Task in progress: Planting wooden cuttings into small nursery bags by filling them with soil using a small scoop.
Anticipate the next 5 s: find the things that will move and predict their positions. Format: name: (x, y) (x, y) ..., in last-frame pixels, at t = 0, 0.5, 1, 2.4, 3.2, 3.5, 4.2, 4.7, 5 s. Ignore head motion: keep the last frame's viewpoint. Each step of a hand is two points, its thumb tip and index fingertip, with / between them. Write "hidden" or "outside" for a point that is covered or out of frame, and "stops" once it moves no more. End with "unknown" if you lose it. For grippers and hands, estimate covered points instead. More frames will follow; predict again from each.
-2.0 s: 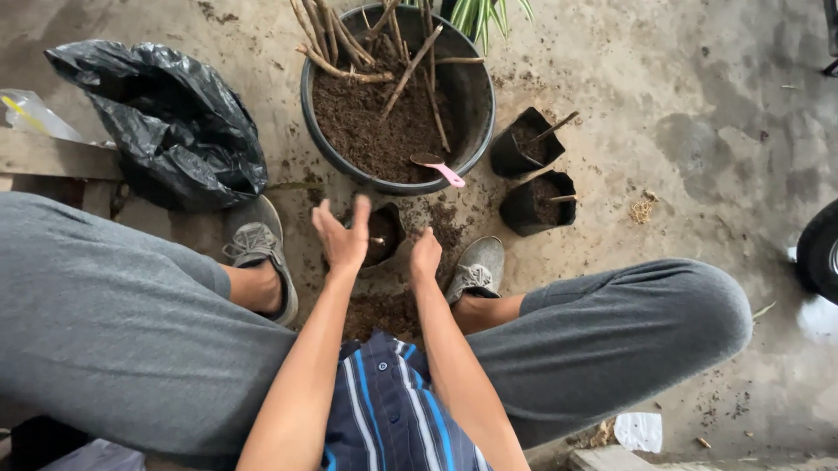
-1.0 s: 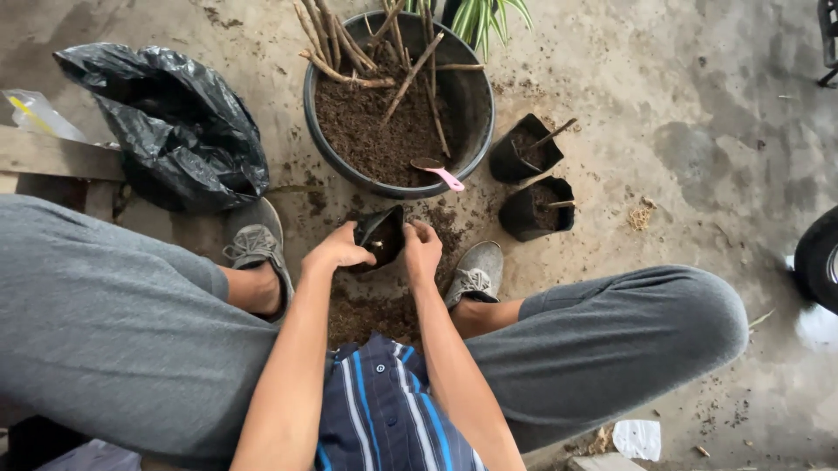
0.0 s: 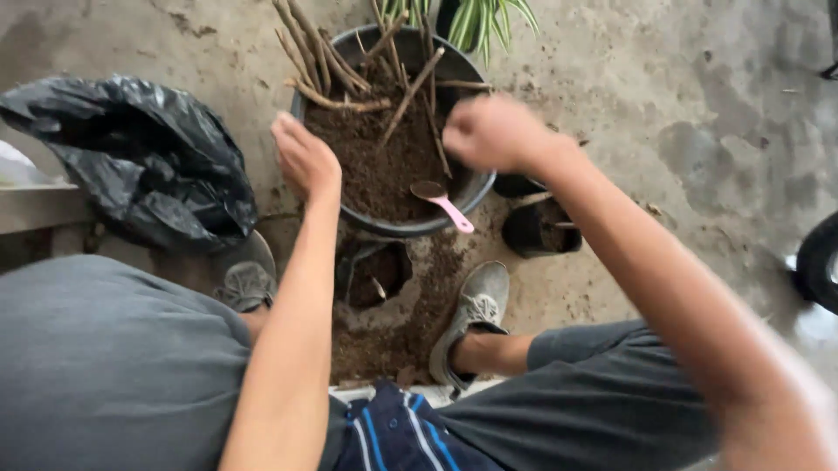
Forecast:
small pink scoop: (441, 201) (449, 195) (382, 111) (396, 191) (444, 142) (441, 175) (409, 193) (420, 167) (436, 173)
left hand: (286, 118)/(287, 122) (276, 125)/(299, 144) (275, 121)/(302, 147) (276, 114)/(304, 145) (277, 116)/(302, 145) (275, 119)/(303, 146) (273, 119)/(305, 144) (271, 136)/(297, 151) (319, 235)/(323, 243)
right hand: (440, 137)/(456, 142) (438, 204)/(462, 190) (402, 107)/(426, 117) (407, 190)/(439, 195) (468, 150)/(469, 143) (446, 168)/(473, 169) (408, 185)/(425, 197) (429, 157)/(442, 171) (444, 164)/(461, 183)

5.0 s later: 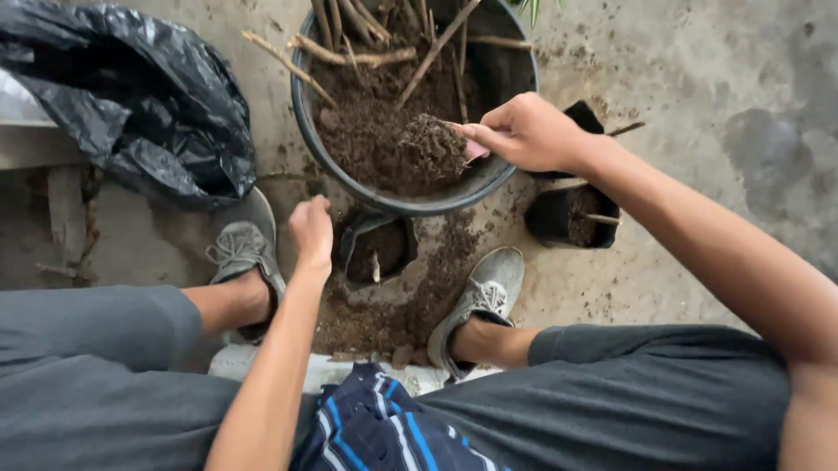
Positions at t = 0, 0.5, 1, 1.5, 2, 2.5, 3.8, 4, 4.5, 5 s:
small pink scoop: (453, 144) (462, 243) (423, 253) (408, 245) (417, 257) (410, 261) (394, 269) (403, 270) (411, 260) (384, 252)
left hand: (321, 199)/(326, 207) (337, 235)/(340, 242) (392, 275)/(369, 270) (392, 274)/(357, 264) (392, 272)/(348, 257) (391, 271)/(346, 256) (373, 268)/(377, 259) (379, 273)/(374, 264) (380, 259)/(361, 258) (377, 289)/(371, 273)
right hand: (459, 135)/(478, 161) (472, 240)/(489, 267) (431, 252)/(451, 267) (436, 270)/(446, 277) (433, 275)/(443, 276) (414, 267)/(441, 283) (426, 290)/(415, 276) (444, 291)/(439, 288) (442, 270)/(450, 275) (421, 259)/(418, 259)

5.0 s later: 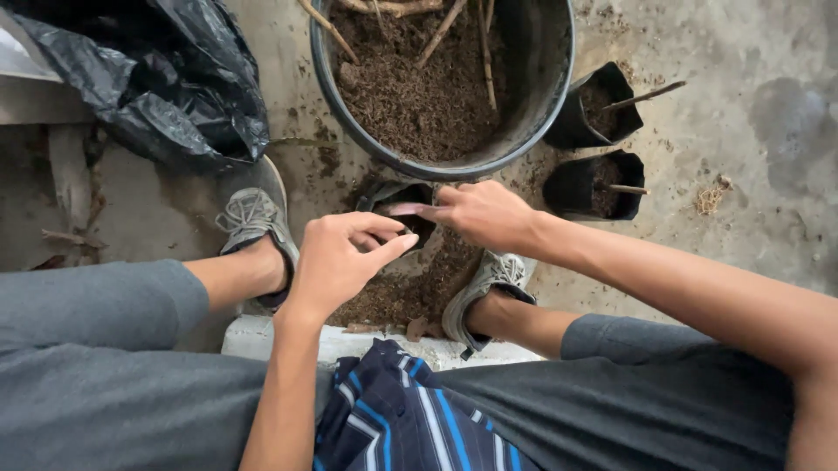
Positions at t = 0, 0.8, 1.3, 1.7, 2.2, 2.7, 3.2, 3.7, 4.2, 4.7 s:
small pink scoop: (407, 209) (438, 215) (426, 223) (420, 221) (395, 239) (436, 233) (426, 211) (427, 220) stops
left hand: (408, 242)/(401, 226) (424, 239)/(423, 219) (417, 215)/(423, 202) (396, 213)/(391, 226) (407, 231)/(406, 240) (420, 241)/(401, 214) (418, 243)/(406, 205) (416, 246)/(401, 209) (418, 247)/(406, 207) (417, 252)/(400, 208)
right hand: (447, 217)/(443, 218) (455, 244)/(453, 238) (436, 249)/(438, 251) (424, 243)/(431, 245) (404, 273)/(410, 278) (443, 255)/(445, 256) (435, 240)/(429, 242) (435, 238)/(430, 243) (427, 244)/(428, 241) (431, 239)/(426, 253)

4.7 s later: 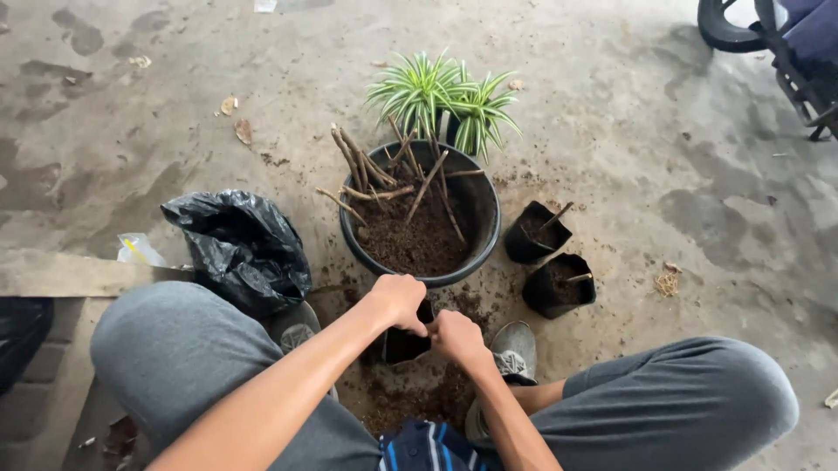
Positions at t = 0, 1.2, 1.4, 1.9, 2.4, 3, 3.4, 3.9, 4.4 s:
small pink scoop: (431, 327) (459, 245) (435, 246) (435, 246) (435, 246) (435, 246) (435, 246) (443, 239) (425, 205)
left hand: (423, 335)/(408, 309) (425, 341)/(394, 320) (424, 343)/(394, 318) (418, 341)/(397, 321) (419, 337)/(397, 320) (434, 308)/(399, 297) (323, 241)/(328, 255) (341, 219)/(346, 223) (341, 217)/(353, 226)
right hand: (436, 336)/(434, 347) (468, 262)/(462, 253) (454, 275)/(461, 275) (495, 243)/(506, 239) (522, 218)/(531, 211) (553, 131)/(562, 115) (435, 201)/(460, 211) (443, 255)/(463, 257) (439, 205)/(459, 213)

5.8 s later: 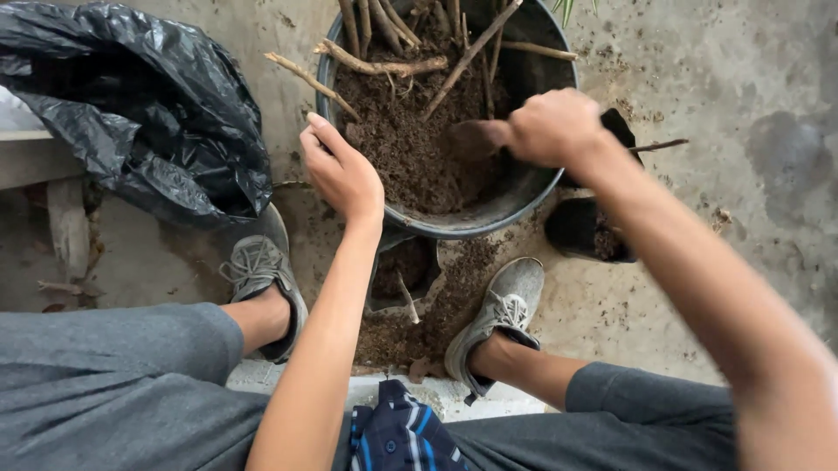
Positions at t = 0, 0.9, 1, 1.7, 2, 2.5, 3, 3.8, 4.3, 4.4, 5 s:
small pink scoop: (482, 135) (455, 181) (451, 182) (520, 287) (472, 304) (431, 277) (443, 288) stops
left hand: (313, 120)/(333, 131) (315, 121)/(333, 129) (313, 119)/(333, 124) (451, 351)/(424, 326) (419, 320)/(390, 305) (429, 316)/(382, 280) (423, 303)/(415, 300) (420, 302)/(412, 304) (423, 299)/(416, 294) (425, 301)/(416, 297) (423, 304)/(416, 302)
right hand: (492, 135)/(535, 143) (461, 171)/(492, 199) (454, 168)/(483, 196) (542, 272)/(567, 319) (483, 293)/(503, 327) (436, 319)/(450, 289) (453, 305)/(461, 292) (435, 298)/(449, 298) (435, 285)/(451, 298) (437, 292)/(453, 302) (439, 298)/(447, 295)

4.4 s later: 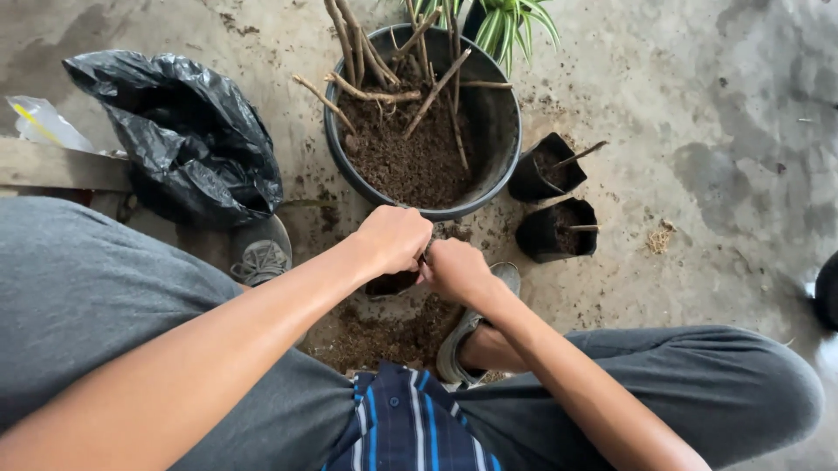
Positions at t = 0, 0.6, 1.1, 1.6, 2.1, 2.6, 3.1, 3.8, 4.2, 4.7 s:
small pink scoop: (424, 262) (424, 261) (424, 260) hidden hidden hidden hidden (427, 252) (423, 260) (408, 276)
right hand: (423, 267)/(438, 278) (425, 274)/(432, 273) (430, 263)/(435, 263) (423, 271)/(426, 272) (423, 264)/(428, 264) (418, 262)/(424, 261) (417, 261)/(426, 260) (434, 256)/(434, 260) (424, 267)/(432, 276) (403, 276)/(420, 287)

